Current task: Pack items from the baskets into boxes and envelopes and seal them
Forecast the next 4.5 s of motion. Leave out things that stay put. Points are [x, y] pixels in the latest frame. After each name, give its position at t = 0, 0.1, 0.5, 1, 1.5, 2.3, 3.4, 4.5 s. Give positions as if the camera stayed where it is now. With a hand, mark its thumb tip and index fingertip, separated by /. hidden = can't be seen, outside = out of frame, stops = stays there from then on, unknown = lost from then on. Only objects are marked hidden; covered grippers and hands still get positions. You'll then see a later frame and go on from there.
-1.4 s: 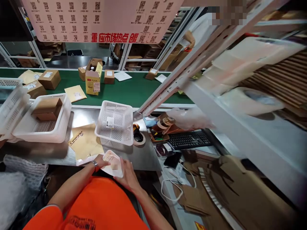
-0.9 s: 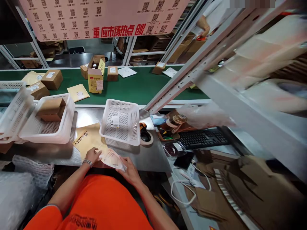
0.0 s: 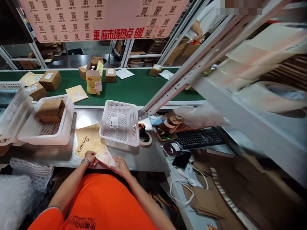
yellow padded envelope: [90, 143] [90, 143] [90, 142] [89, 142] [94, 145] [108, 156] [128, 182] [117, 178]
left hand: [97, 156]/[98, 157] [96, 155]/[97, 156] [96, 154]/[97, 155] [97, 156]/[98, 158] [104, 161]/[105, 162] [115, 169]/[116, 172] [118, 174]/[116, 176] [103, 163]/[107, 159]
right hand: [109, 166]/[109, 158] [109, 166]/[109, 159] [109, 166]/[107, 157] [108, 162]/[109, 155] [106, 166]/[112, 146] [117, 166]/[115, 166] [144, 184]/[141, 185] [122, 178]/[122, 179]

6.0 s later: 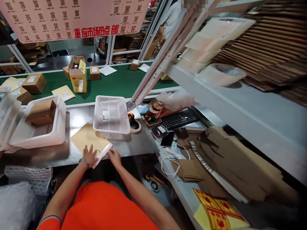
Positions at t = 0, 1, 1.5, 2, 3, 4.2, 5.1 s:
yellow padded envelope: [90, 142] [89, 142] [86, 142] [86, 143] [92, 145] [91, 138] [93, 133]
white adhesive backing strip: [103, 154] [151, 158] hidden hidden hidden hidden hidden
white shipping label: [106, 115] [106, 115] [106, 115] [106, 115] [106, 115] [106, 115] [103, 123]
left hand: [97, 158]/[97, 150] [94, 158]/[95, 150] [99, 163]/[96, 149] [99, 156]/[95, 152] [93, 161]/[97, 156] [104, 152]/[103, 142] [97, 128]/[91, 124]
right hand: [109, 149]/[108, 149] [153, 158]/[150, 159] unknown

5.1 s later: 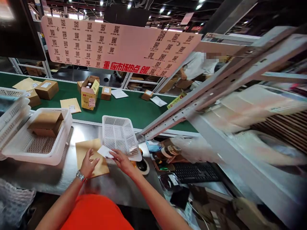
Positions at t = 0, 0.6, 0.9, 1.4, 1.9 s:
white shipping label: [106, 152] [101, 190] [103, 191] [122, 200] [140, 227]
left hand: [98, 158]/[92, 149] [100, 199]/[102, 188] [105, 201]/[104, 196] [126, 205]/[121, 195] outside/[134, 217]
right hand: [113, 159]/[109, 152] [110, 185]/[115, 179] [131, 183]/[131, 181] [137, 226]/[130, 219] outside

